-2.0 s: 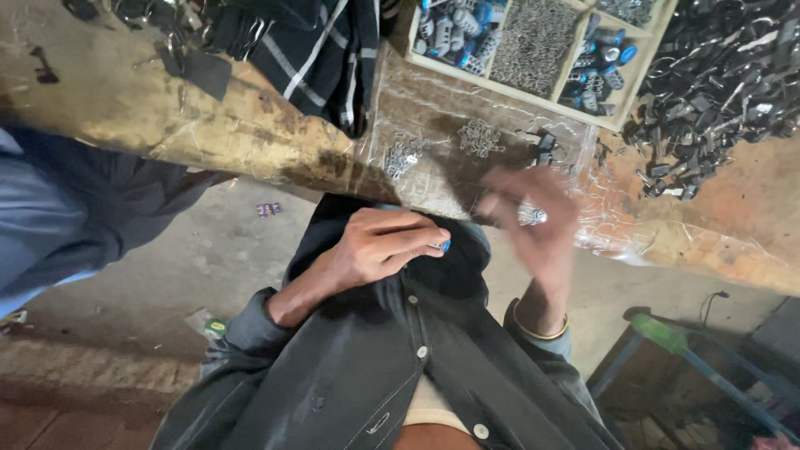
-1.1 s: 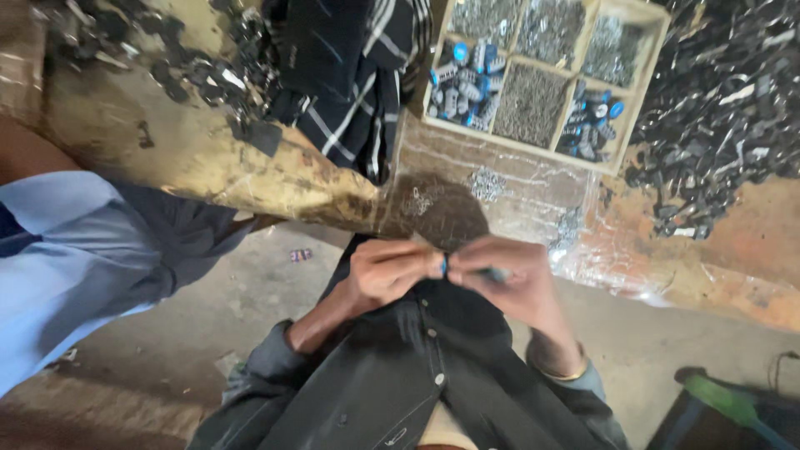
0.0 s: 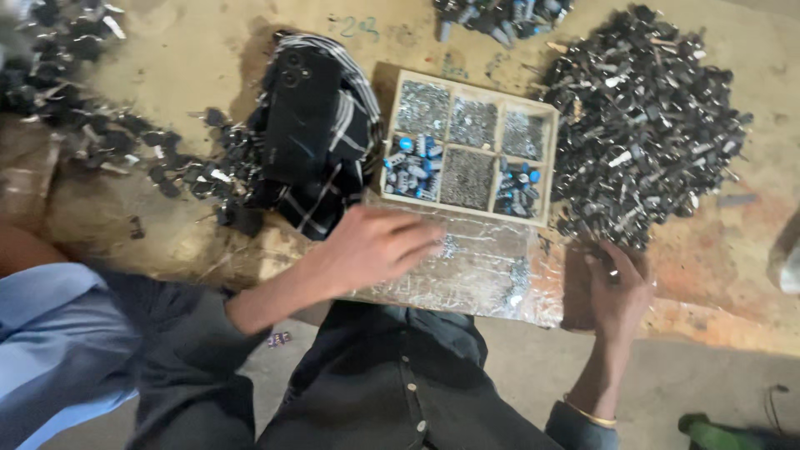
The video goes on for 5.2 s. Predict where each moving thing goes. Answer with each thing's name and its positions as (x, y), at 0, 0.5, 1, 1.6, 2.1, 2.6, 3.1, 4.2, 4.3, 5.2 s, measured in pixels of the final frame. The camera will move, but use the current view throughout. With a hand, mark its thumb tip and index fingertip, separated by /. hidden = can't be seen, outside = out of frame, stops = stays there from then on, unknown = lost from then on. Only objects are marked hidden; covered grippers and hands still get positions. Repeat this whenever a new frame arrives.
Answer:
black-headed keys: hidden (607, 278) (620, 266) (500, 234) stops
left hand: (434, 250)/(434, 236) (516, 191)/(521, 187) (515, 200)/(523, 179) (460, 180)/(463, 163) (459, 179)/(461, 166) (457, 173)/(457, 156) (458, 179)/(458, 161) stops
right hand: (592, 258)/(605, 246) (598, 268)/(601, 257) (626, 259)/(631, 256) (495, 248)/(505, 230) (472, 185)/(478, 173) (479, 165)/(484, 158) (477, 171)/(476, 160) (476, 170)/(476, 160) (477, 169)/(478, 161) (483, 176)/(487, 164)

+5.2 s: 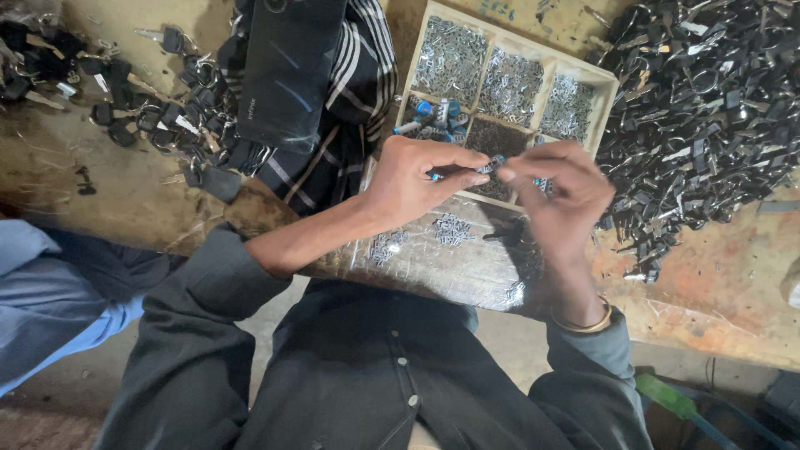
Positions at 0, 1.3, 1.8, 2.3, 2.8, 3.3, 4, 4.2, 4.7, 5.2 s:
left hand: (480, 180)/(483, 157) (477, 183)/(481, 167) (475, 172)/(482, 157) (476, 176)/(480, 158) (477, 178)/(481, 163) (478, 182)/(482, 168) (475, 177)/(480, 164) (477, 176)/(481, 162) (477, 174)/(480, 161) (475, 188)/(476, 175)
right hand: (505, 172)/(514, 162) (506, 177)/(508, 162) (510, 158)/(515, 159) (497, 165)/(505, 159) (508, 166)/(514, 162) (499, 168)/(499, 168) (495, 178)/(495, 161) (505, 171)/(503, 159) (520, 175)/(509, 161) (511, 258)/(516, 243)

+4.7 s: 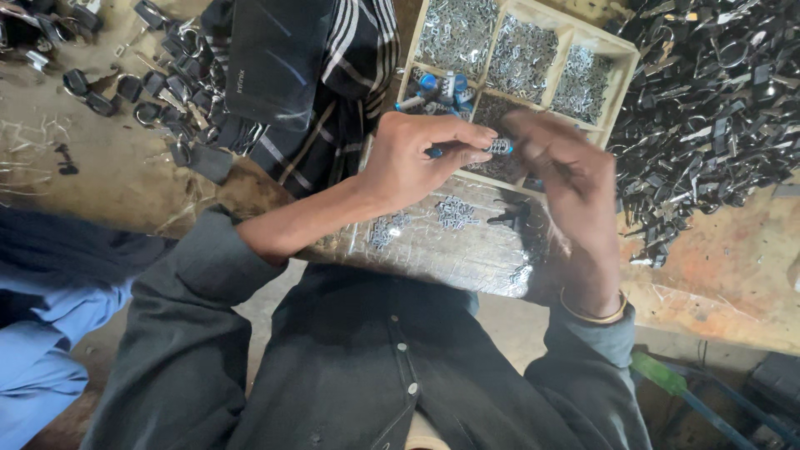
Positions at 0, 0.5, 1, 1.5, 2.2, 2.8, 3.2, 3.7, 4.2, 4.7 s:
blue-capped lock cylinder: (499, 146) (497, 158) (407, 280) (404, 293) (411, 285) (401, 282) (403, 283) (408, 284) (413, 284) (415, 282)
left hand: (483, 152)/(486, 138) (480, 167)/(483, 154) (399, 286)/(393, 267) (397, 303)/(396, 288) (404, 294)/(401, 279) (394, 294)/(389, 279) (396, 294)/(392, 280) (400, 296)/(395, 282) (406, 295)/(403, 280) (408, 294)/(404, 278)
right hand: (528, 154)/(518, 138) (515, 241)/(521, 226) (480, 304)/(511, 280) (472, 304)/(519, 276) (433, 296)/(437, 292) (447, 271)/(461, 249) (442, 299)/(460, 276) (445, 304)/(465, 283) (434, 307)/(436, 299) (434, 298)/(430, 284)

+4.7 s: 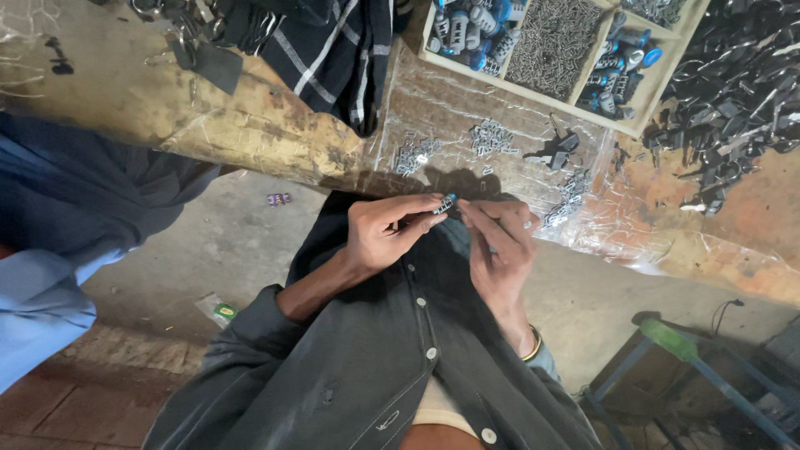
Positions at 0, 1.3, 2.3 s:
blue-capped lock cylinder: (445, 204) (440, 204) (422, 195)
left hand: (436, 217)/(434, 198) (431, 217)/(428, 201) (412, 211)/(410, 194)
right hand: (464, 221)/(462, 203) (453, 213)/(461, 208) (446, 220)/(451, 213)

